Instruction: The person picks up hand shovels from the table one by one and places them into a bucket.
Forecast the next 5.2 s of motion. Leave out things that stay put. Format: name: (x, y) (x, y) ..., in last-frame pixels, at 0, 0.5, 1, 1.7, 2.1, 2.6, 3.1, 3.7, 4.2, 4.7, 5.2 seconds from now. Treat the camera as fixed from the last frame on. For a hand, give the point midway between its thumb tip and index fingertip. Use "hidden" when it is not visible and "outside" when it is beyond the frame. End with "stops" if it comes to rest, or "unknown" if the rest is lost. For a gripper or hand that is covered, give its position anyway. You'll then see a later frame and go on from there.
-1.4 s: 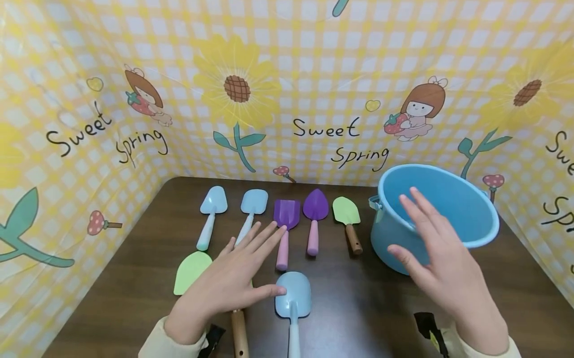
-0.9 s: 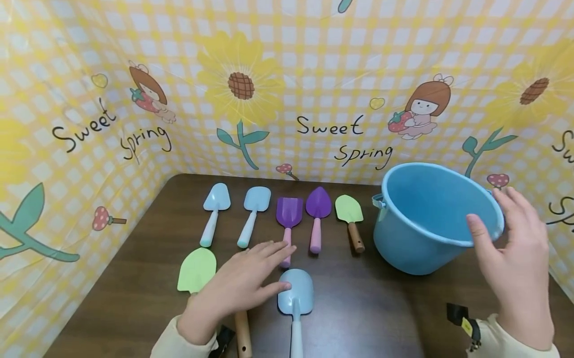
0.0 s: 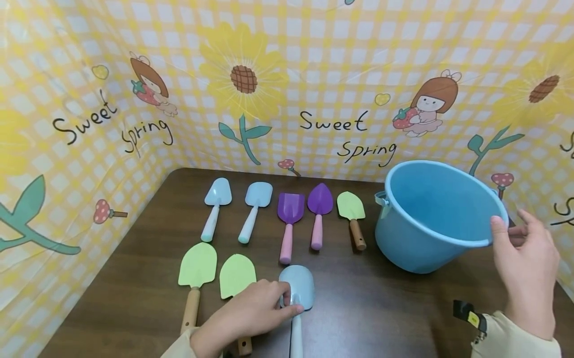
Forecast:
light blue shovel with rounded square blade: (297, 307) (297, 307) (297, 307) (295, 307) (306, 305) (310, 299) (311, 294) (311, 290) (308, 279) (305, 230) (315, 207)
left hand: (286, 307) (283, 319) (288, 325) (285, 331) (290, 326) (295, 313) (301, 302) (300, 298) (298, 287) (293, 241) (304, 217)
right hand: (498, 214) (494, 215) (489, 215) stops

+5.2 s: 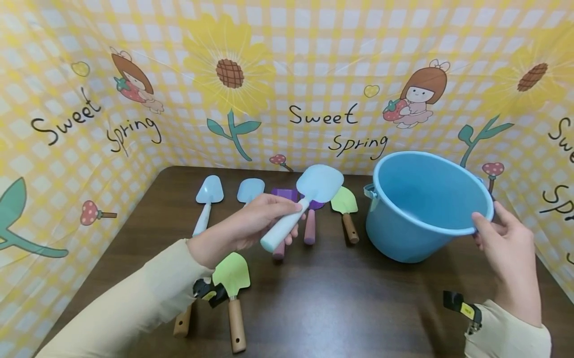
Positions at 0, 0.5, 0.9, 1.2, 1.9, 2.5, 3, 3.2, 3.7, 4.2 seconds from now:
light blue shovel with rounded square blade: (304, 203) (320, 187) (341, 174) (361, 168) (395, 173) (422, 182) (423, 205) (421, 212) (411, 219) (400, 214)
left hand: (294, 214) (310, 197) (331, 183) (349, 177) (385, 179) (409, 182) (415, 201) (414, 208) (409, 212) (405, 210)

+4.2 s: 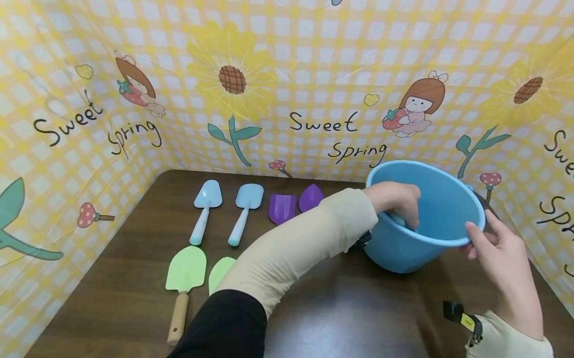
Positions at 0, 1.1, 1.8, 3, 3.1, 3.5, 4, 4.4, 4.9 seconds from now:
green shovel with wooden handle: (224, 288) (224, 288) (224, 288) (224, 288) (224, 288) (234, 302) (239, 305) (249, 290) (255, 280)
left hand: (404, 217) (382, 186) (310, 199) (226, 320) (227, 322) (227, 331) (234, 323) (250, 307) (264, 289)

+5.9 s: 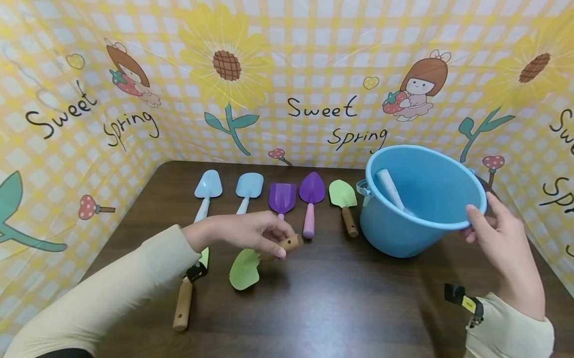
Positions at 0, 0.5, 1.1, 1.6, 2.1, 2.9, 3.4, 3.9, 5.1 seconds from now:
green shovel with wooden handle: (263, 254) (273, 240) (291, 196) (306, 159) (329, 132) (381, 132) (401, 147) (405, 151) (388, 192)
left hand: (280, 253) (291, 234) (295, 179) (310, 130) (332, 98) (385, 92) (407, 114) (413, 117) (396, 169)

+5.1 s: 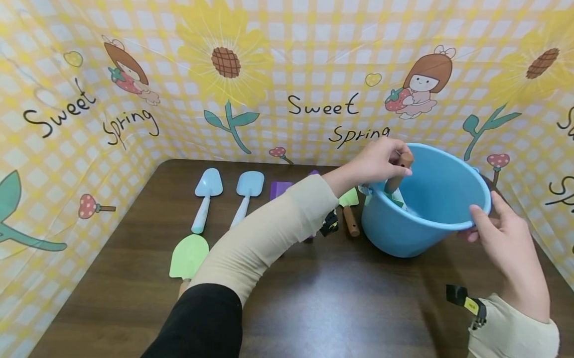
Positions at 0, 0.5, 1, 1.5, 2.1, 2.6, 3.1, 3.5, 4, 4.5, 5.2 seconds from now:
green shovel with wooden handle: (390, 191) (388, 194) (392, 198) (402, 195) (421, 216) stops
left hand: (398, 168) (391, 180) (392, 189) (397, 204) (383, 203) (338, 193) (280, 220) (247, 235) (204, 277) (183, 297) (188, 297)

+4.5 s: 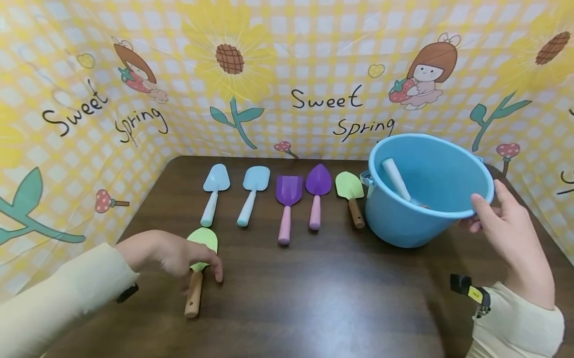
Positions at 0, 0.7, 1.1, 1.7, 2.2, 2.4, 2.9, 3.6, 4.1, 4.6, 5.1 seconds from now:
green shovel with wooden handle: (197, 271) (202, 271) (208, 273) (211, 270) (218, 260) (221, 259) (225, 251) (235, 242) (256, 235) (278, 214) (295, 197)
left hand: (193, 286) (198, 286) (212, 286) (225, 275) (234, 261) (233, 258) (236, 253) (247, 243) (268, 238) (287, 214) (303, 193)

